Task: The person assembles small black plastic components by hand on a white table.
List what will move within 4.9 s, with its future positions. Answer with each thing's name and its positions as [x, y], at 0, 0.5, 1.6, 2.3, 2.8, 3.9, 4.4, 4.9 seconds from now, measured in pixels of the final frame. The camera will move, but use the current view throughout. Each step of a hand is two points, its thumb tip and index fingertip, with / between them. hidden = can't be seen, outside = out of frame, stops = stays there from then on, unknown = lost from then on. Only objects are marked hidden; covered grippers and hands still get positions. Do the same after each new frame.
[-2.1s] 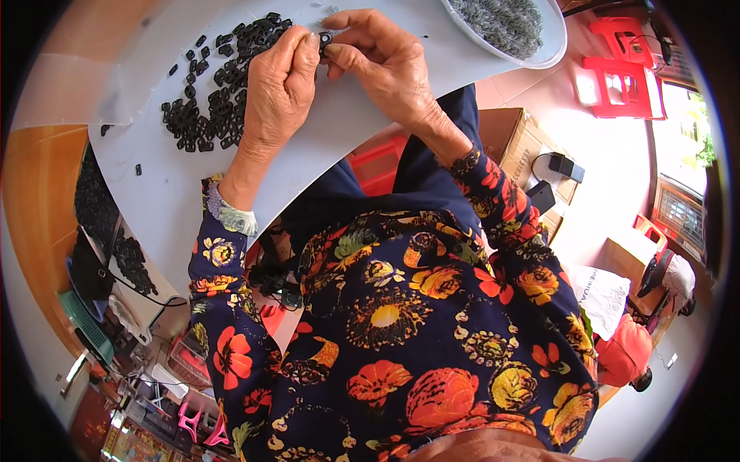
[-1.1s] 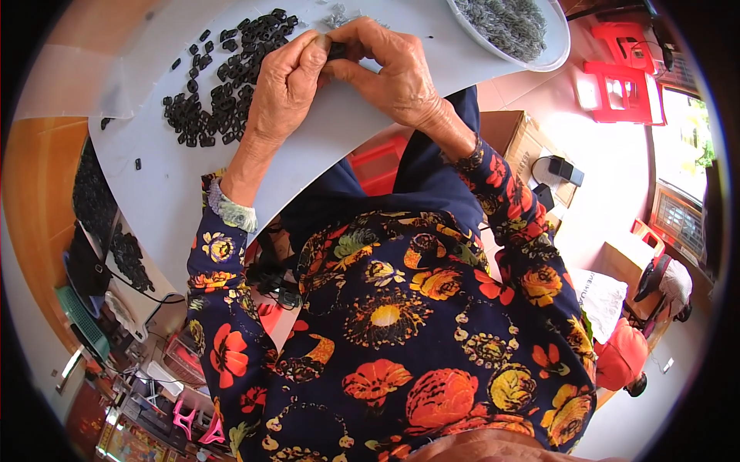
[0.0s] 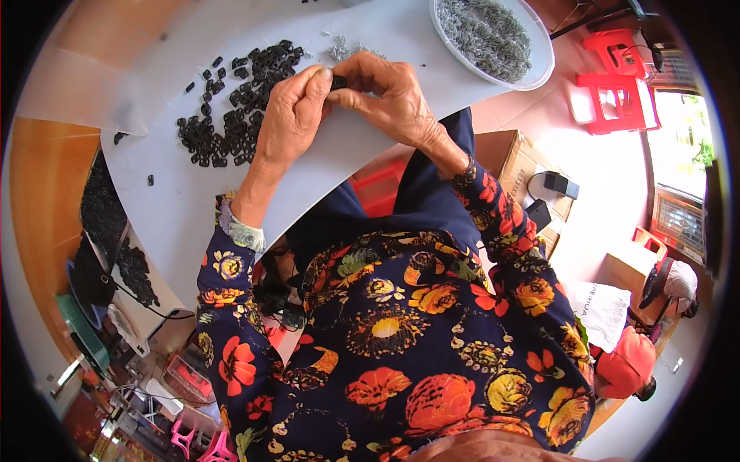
small black plastic piece: hidden hidden hidden hidden hidden [306, 73] [323, 67] [315, 83]
left hand: [327, 72]/[321, 93] outside [224, 60]/[230, 50] [255, 55]/[264, 62] [259, 69]/[257, 75] [306, 73]/[301, 70] [316, 73]/[318, 57] [304, 80]/[310, 81]
right hand: [335, 90]/[339, 79] [353, 63]/[349, 71] [330, 71]/[323, 62] [338, 89]/[327, 77] [338, 85]/[329, 74] [338, 78]/[327, 64] [338, 76]/[328, 66] [333, 73]/[323, 61]

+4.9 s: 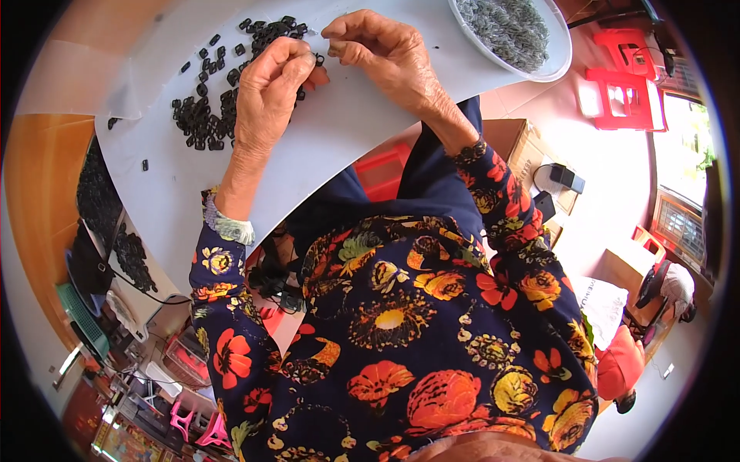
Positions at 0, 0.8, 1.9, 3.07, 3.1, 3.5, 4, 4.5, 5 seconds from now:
small black plastic piece: [319, 59] [322, 70] [326, 75] [331, 71] [331, 72] [326, 68] [329, 52] [346, 54] [339, 58]
left hand: [307, 55]/[313, 56] [314, 66]/[317, 74] [318, 71]/[324, 72] [322, 76]/[325, 69] [323, 76]/[326, 69] [315, 73]/[321, 66] [321, 61]/[327, 58] [189, 96]/[191, 84] [210, 82]/[200, 87]
right hand: [339, 49]/[328, 36] [339, 58]/[321, 39] [336, 64]/[323, 48] [328, 56]/[330, 55] [327, 57]/[330, 56] [328, 52]/[330, 54] [335, 54]/[335, 51] [351, 58]/[345, 55] [342, 63]/[340, 60]

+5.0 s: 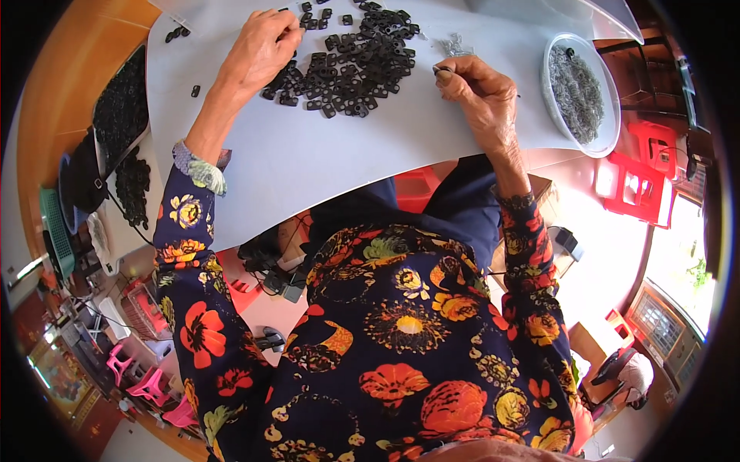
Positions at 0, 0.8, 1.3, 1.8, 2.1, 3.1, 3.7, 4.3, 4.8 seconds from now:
small black plastic piece: [439, 69] [435, 72] [437, 58] [438, 57] [431, 57] [440, 58] [433, 59] [436, 68] [439, 72]
small black plastic piece: hidden [311, 36] [408, 42] [435, 45] [437, 39] [444, 47] [436, 53] [437, 65] [439, 71]
left hand: [297, 36]/[284, 36] [307, 37]/[309, 26] [405, 41]/[415, 46] [424, 40]/[431, 53] [431, 35]/[432, 49] [442, 43]/[432, 53] [434, 41]/[421, 55] [433, 54]/[420, 65] [437, 61]/[422, 71]
right hand: [441, 75]/[438, 71] [436, 77]/[433, 73] [446, 66]/[438, 62] [445, 61]/[442, 60] [445, 61]/[440, 61] [455, 61]/[455, 43] [436, 69]/[437, 49] [426, 77]/[439, 58] [427, 85]/[442, 67]

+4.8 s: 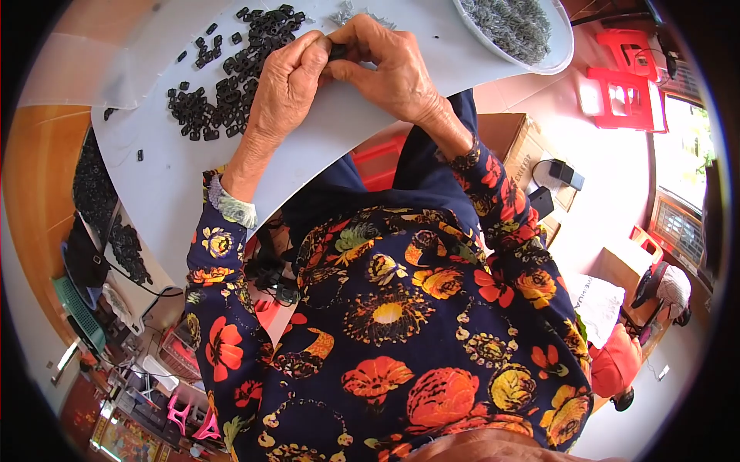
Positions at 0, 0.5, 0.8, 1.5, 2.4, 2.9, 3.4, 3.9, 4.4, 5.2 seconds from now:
small black plastic piece: [338, 51] [350, 61] [347, 55] hidden hidden hidden hidden hidden hidden hidden
small black plastic piece: [338, 50] [350, 60] [347, 54] hidden hidden hidden hidden hidden hidden hidden
small black plastic piece: hidden hidden hidden hidden [213, 51] [241, 46] [313, 69] [330, 75] [331, 77] [305, 63]
left hand: [327, 42]/[323, 57] [339, 51]/[334, 67] [337, 44]/[329, 63] [336, 74]/[339, 76] [216, 54]/[207, 54] [233, 48]/[240, 44] [306, 75]/[317, 70] [323, 77]/[331, 73] [326, 79]/[333, 75] [295, 66]/[308, 61]
right hand: [330, 68]/[338, 45] [344, 74]/[350, 55] [340, 72]/[345, 49] unknown

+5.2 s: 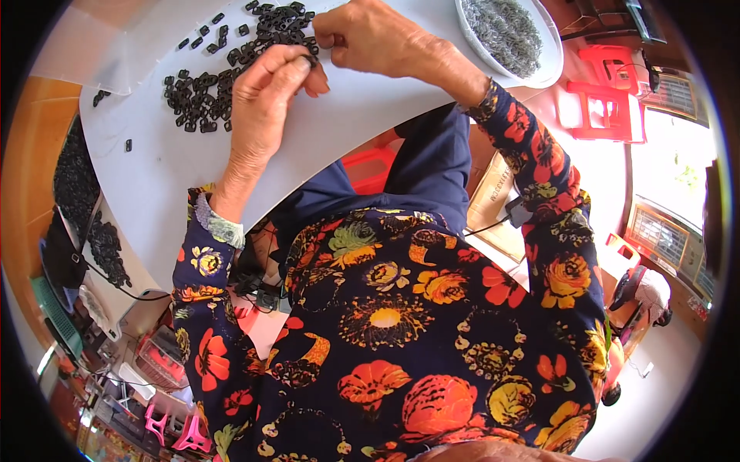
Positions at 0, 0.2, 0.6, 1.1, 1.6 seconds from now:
small black plastic piece: [311, 60] [342, 86] [349, 92] [366, 109] [364, 104]
left hand: [301, 61]/[313, 58] [335, 85]/[344, 87] [342, 94]/[348, 91] [359, 112]/[361, 110] [358, 107]/[360, 105]
right hand: [334, 43]/[327, 40] [339, 20]/[332, 18] outside [331, 41]/[333, 42] [339, 41]/[343, 41]

